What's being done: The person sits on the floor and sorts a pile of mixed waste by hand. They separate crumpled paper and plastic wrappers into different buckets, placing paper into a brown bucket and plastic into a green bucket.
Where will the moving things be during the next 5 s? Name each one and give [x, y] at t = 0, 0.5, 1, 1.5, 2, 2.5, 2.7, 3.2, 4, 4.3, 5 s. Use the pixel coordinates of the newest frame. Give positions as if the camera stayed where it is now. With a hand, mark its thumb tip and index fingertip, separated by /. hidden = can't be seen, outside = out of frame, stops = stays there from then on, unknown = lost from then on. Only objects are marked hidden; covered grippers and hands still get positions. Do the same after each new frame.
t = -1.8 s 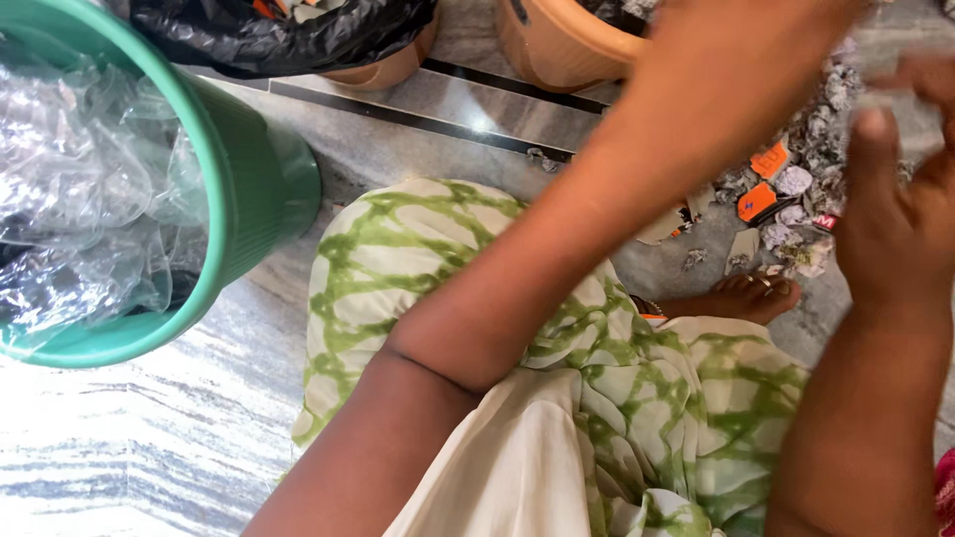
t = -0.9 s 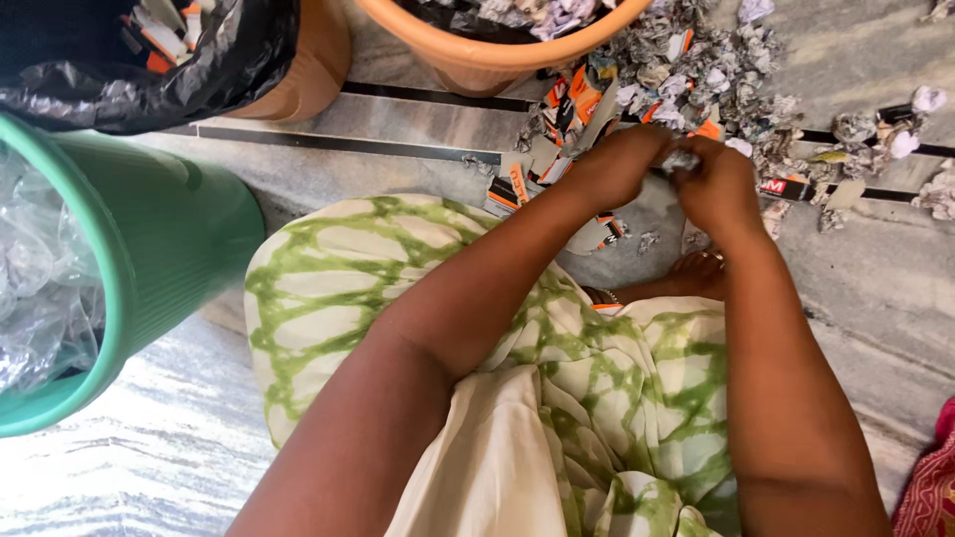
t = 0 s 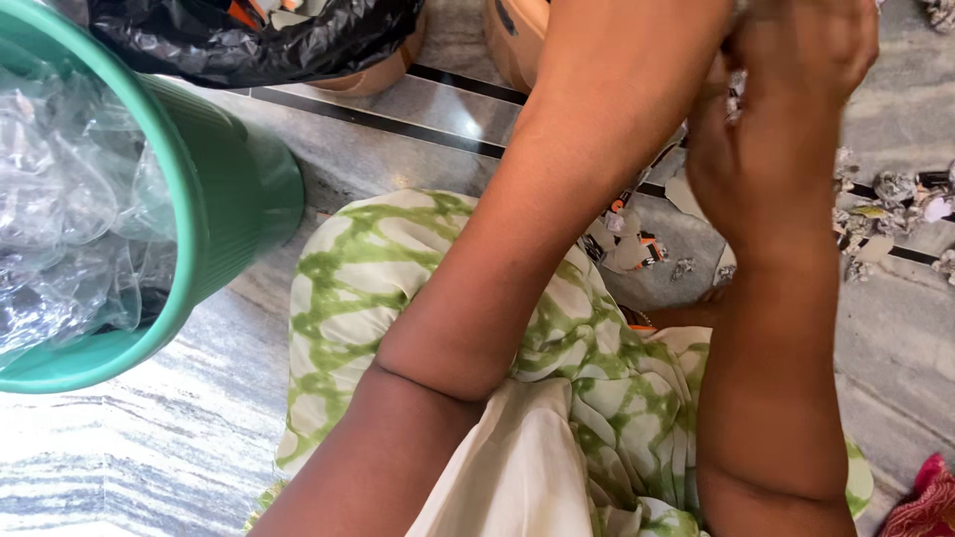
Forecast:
wad of crumpled grey and white paper: hidden hidden hidden [731, 160] [740, 136] [788, 129] [846, 137] hidden hidden hidden hidden
wad of crumpled grey and lilac paper: hidden hidden hidden hidden hidden hidden hidden hidden hidden [724, 143] [765, 103]
right hand: [716, 65]/[726, 36] [788, 55]/outside [678, 130]/[687, 96] [724, 189]/[741, 159] [727, 164]/[738, 137] [781, 143]/[794, 115] [832, 126]/[855, 106] [797, 6]/outside [776, 90]/[799, 66] [703, 159]/[732, 132] [793, 115]/[797, 93]

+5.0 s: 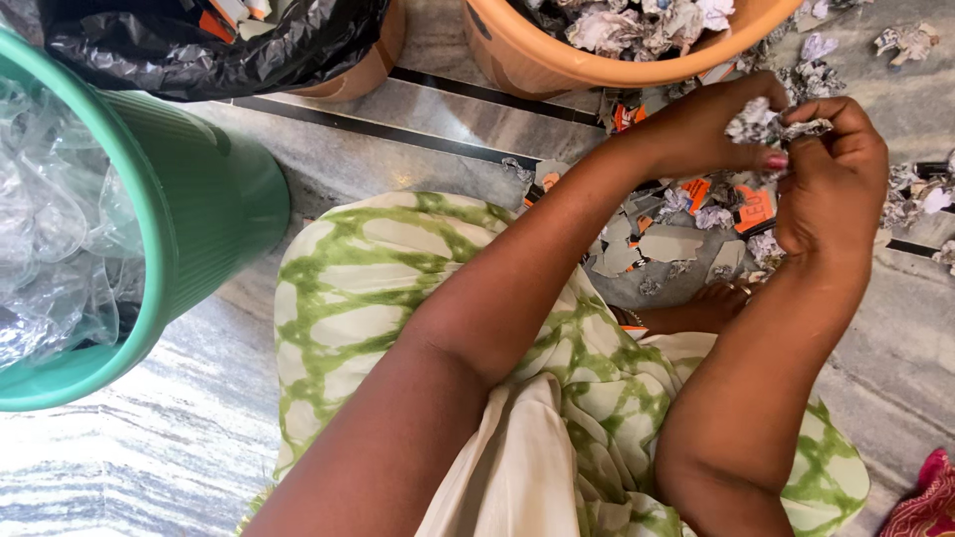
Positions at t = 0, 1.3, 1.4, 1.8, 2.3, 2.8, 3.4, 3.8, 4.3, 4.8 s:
left hand: [777, 164]/[774, 109] [669, 9]/[673, 1] [700, 29]/[706, 18] [740, 191]/[754, 173] [562, 154]/[537, 157] [553, 160]/[543, 159] [646, 194]/[666, 180] [638, 179]/[648, 168] [649, 197]/[649, 170] [686, 187]/[685, 182]

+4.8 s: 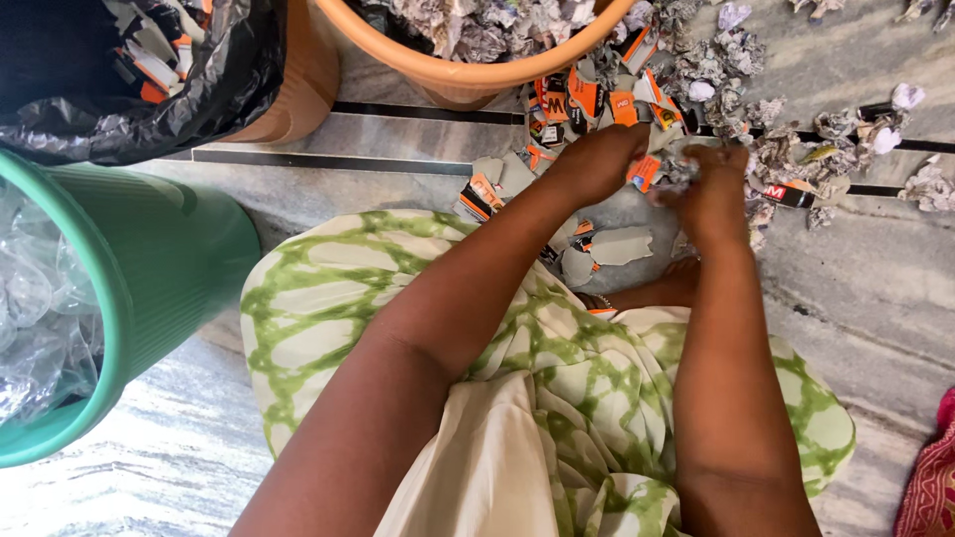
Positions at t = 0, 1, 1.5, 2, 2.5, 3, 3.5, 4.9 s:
bunch of mostly grey cardboard scraps: [582, 251] [582, 251] [582, 251] [582, 251] [619, 245] [602, 224] [560, 215] [552, 203]
left hand: [636, 153]/[636, 149] [770, 58]/outside outside outside [624, 185]/[617, 177] [588, 203]/[598, 189] [513, 202]/[511, 194] [512, 213]/[514, 198]
right hand: [664, 194]/[687, 157] [781, 69]/[805, 16] unknown

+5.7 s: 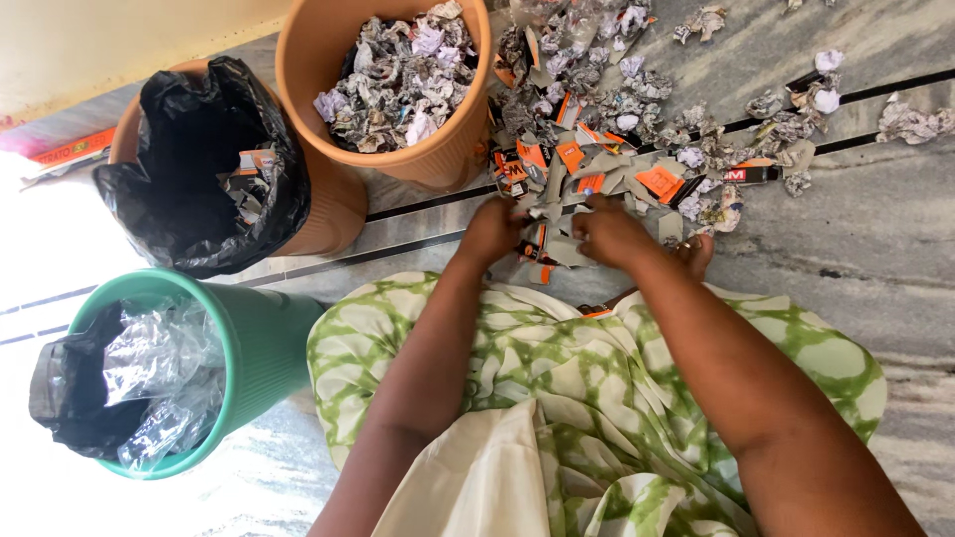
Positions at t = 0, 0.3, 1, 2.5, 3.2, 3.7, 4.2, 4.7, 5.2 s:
bunch of mostly grey cardboard scraps: [552, 239] [551, 244] [560, 241] [250, 155] [259, 167] stops
left hand: [518, 221]/[516, 201] [532, 238]/[530, 211] [550, 254]/[534, 242] [183, 168]/[118, 179] [577, 249]/[567, 231] [588, 261]/[593, 244] [579, 229]/[584, 218] [555, 241]/[555, 234] [554, 249]/[545, 241]
right hand: [584, 251]/[580, 234] [583, 247]/[571, 219] [580, 246]/[585, 225] [211, 172]/[164, 154] [617, 260]/[604, 229] [571, 192]/[575, 177] [592, 181]/[592, 165] [556, 253]/[582, 277] [636, 254]/[655, 212]

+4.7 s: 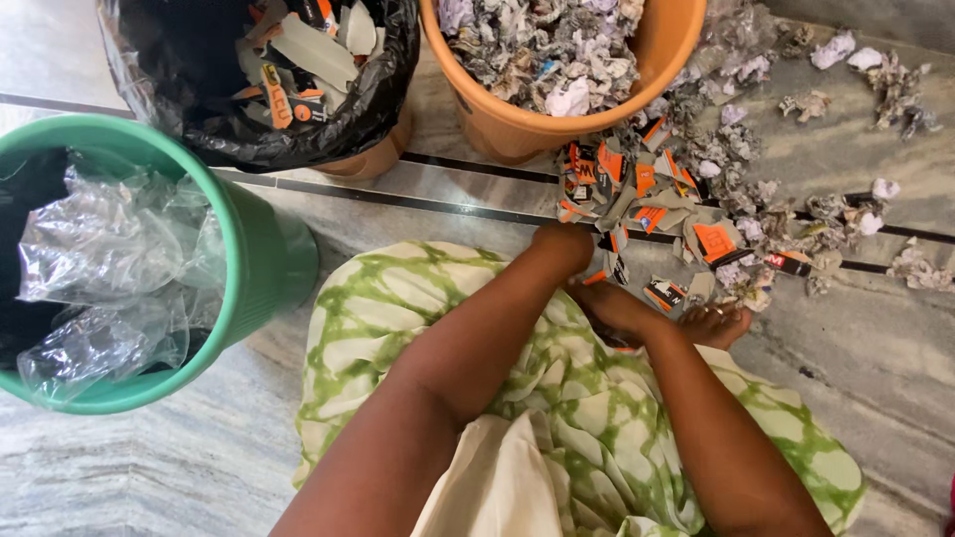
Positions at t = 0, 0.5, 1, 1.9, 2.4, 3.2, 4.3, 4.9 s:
bunch of orange and grey cardboard scraps: [622, 213] [622, 213] [622, 213] [622, 213] [621, 249] [613, 226] [653, 206] outside
left hand: [570, 265]/[570, 257] [566, 273]/[557, 261] [568, 288]/[573, 278] [572, 292]/[578, 286] [597, 256]/[610, 241] [584, 218]/[588, 181] [630, 236]/[645, 189] outside
right hand: [571, 280]/[583, 311] [643, 308]/[672, 274] [623, 304]/[628, 302] [624, 356]/[630, 332] [606, 291]/[632, 261] [595, 253]/[625, 207] [632, 226]/[644, 205] [260, 18]/outside

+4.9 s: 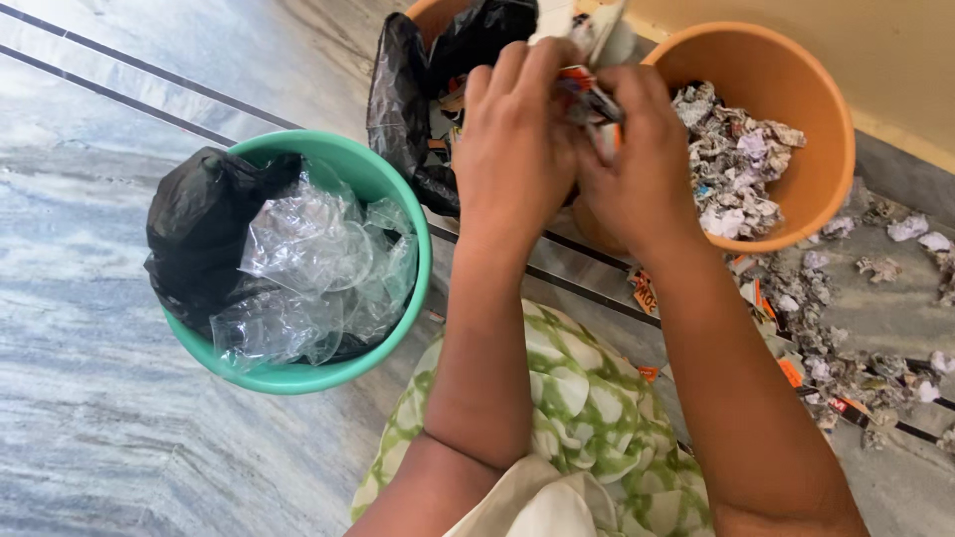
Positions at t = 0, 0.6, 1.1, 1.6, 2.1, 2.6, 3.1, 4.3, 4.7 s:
bunch of orange and grey cardboard scraps: [588, 92] [589, 110] [589, 122] stops
small orange cardboard bits: [648, 373] [648, 373] [648, 373] [648, 373] [648, 373] [648, 373] [677, 365] hidden hidden
orange and grey LED carton piece: [788, 371] [788, 371] [788, 371] [788, 371] [788, 371] [788, 371] [788, 371] [760, 366] [758, 366]
left hand: [556, 114]/[570, 62] [566, 88]/[571, 65] [611, 83]/[617, 72] [815, 421]/[825, 411] [695, 465]/[656, 417] [697, 449]/[646, 406] [631, 365]/[631, 353] [677, 307]/[670, 299] [718, 304]/[708, 293]
right hand: [575, 133]/[597, 90] [692, 413]/[700, 388] [730, 459]/[723, 461] [795, 452]/[789, 448] [900, 461]/[892, 454] [748, 406]/[749, 388] [695, 373]/[690, 362] [783, 362]/[784, 344] [769, 356]/[772, 348]

